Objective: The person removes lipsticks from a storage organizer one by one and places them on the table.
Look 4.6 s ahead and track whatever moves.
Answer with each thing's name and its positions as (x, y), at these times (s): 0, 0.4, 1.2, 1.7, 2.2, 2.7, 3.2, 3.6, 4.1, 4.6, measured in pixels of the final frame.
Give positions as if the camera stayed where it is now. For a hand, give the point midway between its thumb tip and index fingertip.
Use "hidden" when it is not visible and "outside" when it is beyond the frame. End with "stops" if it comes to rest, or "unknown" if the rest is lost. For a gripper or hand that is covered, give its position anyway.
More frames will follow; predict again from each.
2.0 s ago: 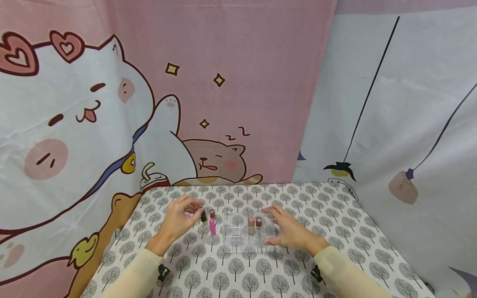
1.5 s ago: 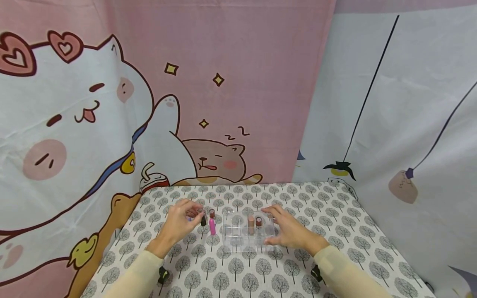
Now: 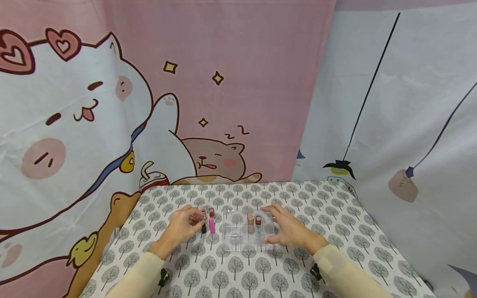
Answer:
left hand: (208, 221) (208, 223) (209, 220) (210, 216) (216, 214) (223, 213) (233, 214) (242, 215) (249, 215) (254, 217)

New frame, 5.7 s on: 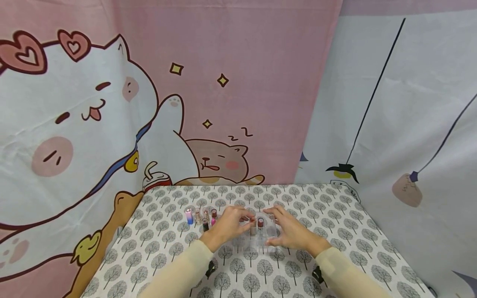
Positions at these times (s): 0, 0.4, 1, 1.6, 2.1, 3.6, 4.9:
rose-gold lipstick: (253, 227) (253, 227) (253, 228) (253, 227) (253, 227) (253, 220) (241, 219)
left hand: (260, 221) (261, 221) (261, 223) (260, 223) (260, 222) (257, 216) (246, 214)

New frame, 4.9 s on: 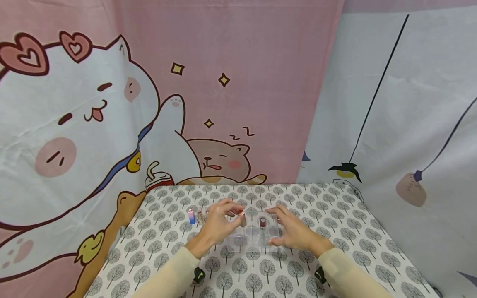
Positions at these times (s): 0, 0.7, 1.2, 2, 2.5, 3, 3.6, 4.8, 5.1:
rose-gold lipstick: (243, 219) (230, 216) (217, 211) (202, 211) (198, 213) (196, 219) (199, 223) stops
left hand: (248, 214) (236, 210) (223, 205) (205, 205) (201, 209) (200, 216) (203, 221) stops

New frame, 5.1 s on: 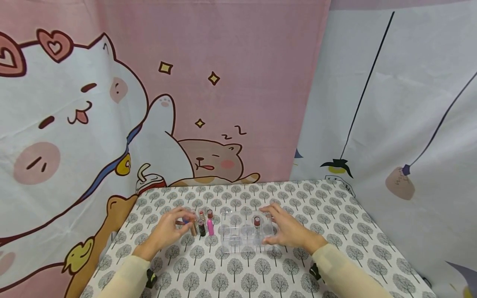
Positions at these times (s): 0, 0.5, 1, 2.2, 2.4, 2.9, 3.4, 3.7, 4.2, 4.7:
left hand: (199, 223) (202, 219) (209, 216) (243, 216) (249, 216) (260, 218) (264, 218) (266, 220) stops

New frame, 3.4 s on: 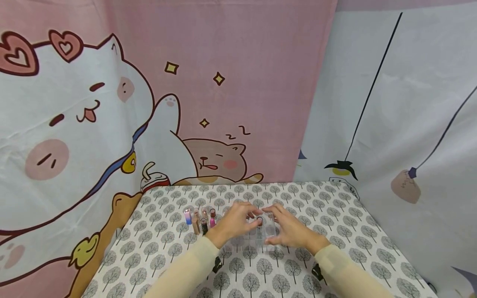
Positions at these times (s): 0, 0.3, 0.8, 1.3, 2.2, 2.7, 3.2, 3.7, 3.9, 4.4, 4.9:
silver lipstick with dark red tip: (259, 224) (259, 224) (259, 224) (260, 224) (261, 224) (262, 222) (262, 219) (262, 217) (261, 216) (260, 214) (253, 214)
left hand: (267, 219) (268, 220) (268, 222) (268, 223) (268, 223) (268, 221) (268, 218) (268, 215) (268, 215) (266, 213) (259, 211)

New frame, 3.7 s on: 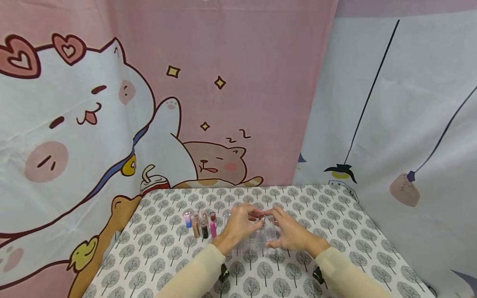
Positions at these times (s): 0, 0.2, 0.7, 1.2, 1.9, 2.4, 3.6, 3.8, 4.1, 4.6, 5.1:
silver lipstick with dark red tip: (262, 220) (262, 219) (260, 217) (254, 217) (243, 214) (236, 213) (216, 209) (212, 208) (207, 209) (198, 211) (187, 213)
left hand: (269, 218) (268, 218) (266, 215) (259, 214) (249, 211) (242, 209) (222, 206) (217, 205) (211, 205) (203, 207) (191, 208)

